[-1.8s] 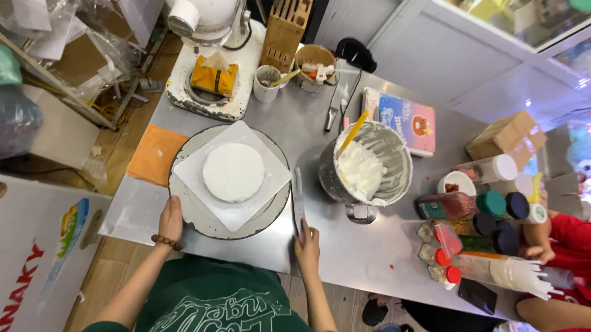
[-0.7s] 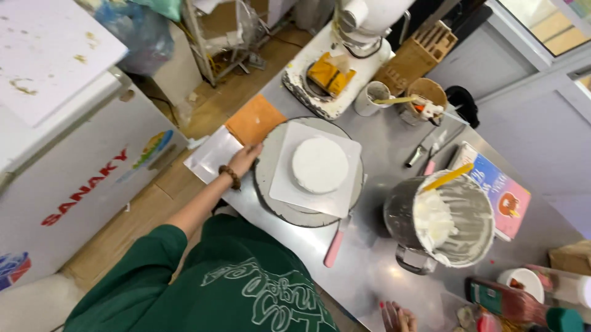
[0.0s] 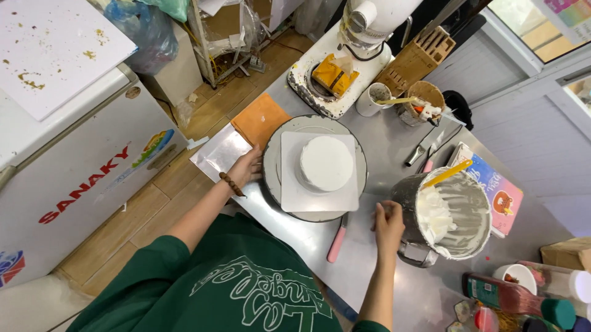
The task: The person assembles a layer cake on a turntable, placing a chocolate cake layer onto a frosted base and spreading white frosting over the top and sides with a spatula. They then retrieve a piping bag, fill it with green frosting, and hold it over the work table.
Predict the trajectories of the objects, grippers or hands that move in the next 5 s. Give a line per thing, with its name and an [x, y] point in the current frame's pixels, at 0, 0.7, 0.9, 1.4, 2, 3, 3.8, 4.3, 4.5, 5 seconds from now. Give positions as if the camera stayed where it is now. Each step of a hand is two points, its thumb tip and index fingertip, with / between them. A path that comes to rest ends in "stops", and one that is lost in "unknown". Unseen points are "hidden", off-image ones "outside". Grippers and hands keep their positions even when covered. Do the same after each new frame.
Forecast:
round metal cake turntable: [315, 169] [320, 168] [320, 168] [319, 166] [320, 169] [299, 162] [321, 177] [321, 177] [321, 177] [319, 172]
white frosted cake on square board: [326, 164] [330, 160] [328, 160] [330, 161] [327, 162] [305, 155] [328, 171] stops
clear plastic icing scraper: [377, 198] [347, 196] [343, 197] [342, 199] [340, 196] [428, 227] hidden hidden [391, 221] [328, 178]
left hand: [254, 143]/[264, 151] [238, 152]/[262, 162] [246, 161]/[271, 178] [253, 167]/[281, 182] [245, 166]/[279, 183] [216, 144]/[256, 152] [257, 132]/[260, 128] [266, 145]/[267, 136] [260, 156]/[256, 142] [250, 165]/[279, 187]
right hand: [379, 205]/[383, 203] [357, 199]/[361, 196] [354, 198]/[358, 194] [354, 198]/[358, 194] [352, 197]/[355, 193] [422, 241]/[441, 226] unknown

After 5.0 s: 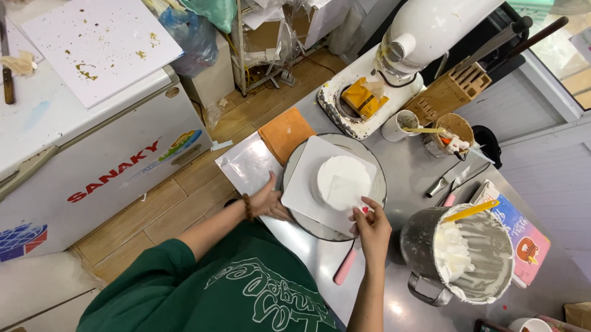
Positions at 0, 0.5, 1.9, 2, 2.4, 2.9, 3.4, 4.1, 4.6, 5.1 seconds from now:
round metal cake turntable: [334, 187] [329, 189] [330, 186] [329, 186] [327, 187] [326, 183] [327, 182] [326, 184] [327, 182] [323, 179]
white frosted cake on square board: [343, 183] [339, 182] [342, 180] [341, 181] [340, 180] [334, 177] [337, 178] [334, 179] [339, 176] [333, 172]
clear plastic icing scraper: [347, 193] [352, 192] [348, 180] [349, 177] [389, 192] [355, 205] [349, 212] [343, 211] [349, 219] [488, 293]
left hand: [270, 171]/[294, 197] [254, 155]/[287, 176] [257, 145]/[291, 163] [255, 145]/[291, 163] [263, 178]/[290, 201] [249, 153]/[280, 167] [246, 150]/[278, 163] [264, 174]/[293, 196] [253, 160]/[287, 171] [261, 177]/[289, 196]
right hand: [355, 210]/[362, 200] [363, 206]/[369, 196] [358, 183]/[361, 173] [362, 185]/[366, 175] [397, 212]/[412, 203] [347, 226]/[355, 216] [334, 233]/[343, 222] [332, 231]/[341, 220] [355, 244]/[362, 235] [478, 305]/[486, 299]

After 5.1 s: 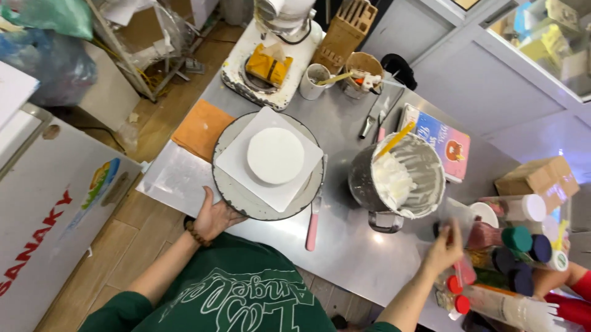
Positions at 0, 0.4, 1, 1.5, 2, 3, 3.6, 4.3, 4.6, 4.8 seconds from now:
round metal cake turntable: [269, 166] [269, 173] [267, 169] [271, 168] [267, 165] [240, 160] stops
white frosted cake on square board: [275, 156] [278, 162] [275, 158] [279, 157] [273, 154] [163, 195] stops
clear plastic icing scraper: [454, 216] [445, 214] [460, 213] [432, 226] [392, 253] hidden hidden hidden hidden hidden
left hand: [204, 188]/[244, 194] [207, 191]/[242, 196] [202, 187]/[240, 191] [199, 188]/[239, 193] [196, 183]/[233, 181] [129, 270]/[124, 259] outside/[51, 323] outside/[16, 322] outside/[0, 315] outside/[2, 317]
right hand: [449, 229]/[454, 222] [440, 226]/[445, 221] [468, 228]/[471, 229] [451, 232]/[445, 235] [394, 253]/[389, 263] [182, 249]/[190, 247] outside outside outside outside

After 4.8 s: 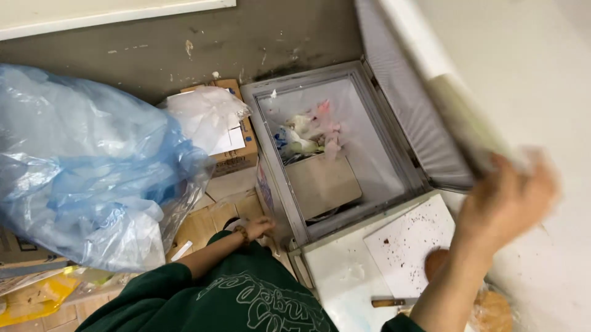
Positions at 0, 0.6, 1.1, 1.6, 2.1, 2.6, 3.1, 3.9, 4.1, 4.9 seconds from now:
white chest freezer lid: [434, 97] [459, 123] [459, 123] [459, 123] [459, 123] [459, 123] [459, 123] [459, 123] hidden hidden
piping bag of green frosting: [305, 145] [305, 145] [305, 145] [305, 145] [318, 134] [316, 146] [371, 207] outside outside outside
left hand: [275, 223]/[276, 224] [291, 187]/[294, 180] [307, 162]/[306, 137] [303, 155]/[305, 136] [306, 151]/[306, 138] [303, 151]/[305, 139] [361, 153]/[375, 143] outside outside outside
right hand: [476, 178]/[477, 164] [358, 169]/[356, 165] [329, 152]/[325, 149] [311, 124]/[318, 111] [323, 121]/[319, 126] [332, 136]/[326, 133] [409, 194]/[408, 176] outside outside outside

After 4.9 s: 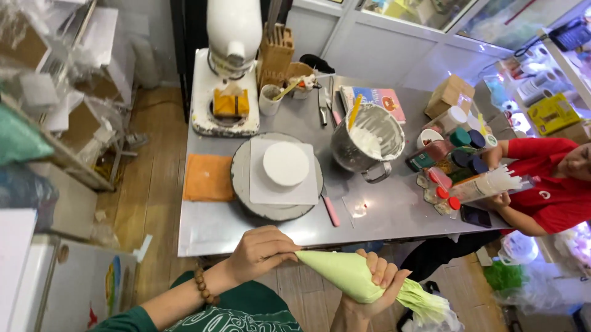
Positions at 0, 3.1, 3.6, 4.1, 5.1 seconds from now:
piping bag of green frosting: [351, 275] hidden hidden outside outside
left hand: [294, 259]/[297, 248] outside outside outside outside

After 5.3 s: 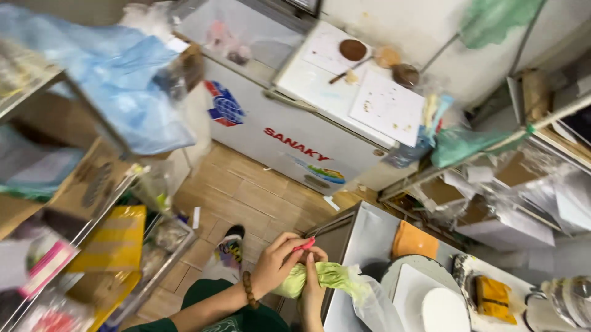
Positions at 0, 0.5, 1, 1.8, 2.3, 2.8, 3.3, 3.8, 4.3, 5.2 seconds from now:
piping bag of green frosting: [312, 277] [353, 213] [354, 118] [346, 101] [350, 101] [363, 123] [376, 143] [387, 161] [385, 179] [401, 136]
red-handled scissors: [305, 245] [367, 193] [372, 224] [404, 201] [362, 186] [374, 183] [385, 191] [395, 211] [357, 254] hidden
left hand: [298, 248]/[305, 237] [339, 227]/[349, 191] [357, 121]/[360, 108] [330, 85]/[351, 94] [334, 87]/[353, 95] [355, 109]/[362, 117] [371, 126]/[375, 136] [383, 145]/[387, 153] [385, 179]/[380, 167] unknown
right hand: [310, 255]/[308, 247] [358, 198]/[376, 187] [362, 225]/[368, 225] [395, 192]/[408, 187] [370, 188]/[352, 177] [366, 184]/[363, 182] [384, 189]/[374, 185] [391, 208]/[385, 204] [351, 258]/[366, 263] [431, 149]/[414, 143]

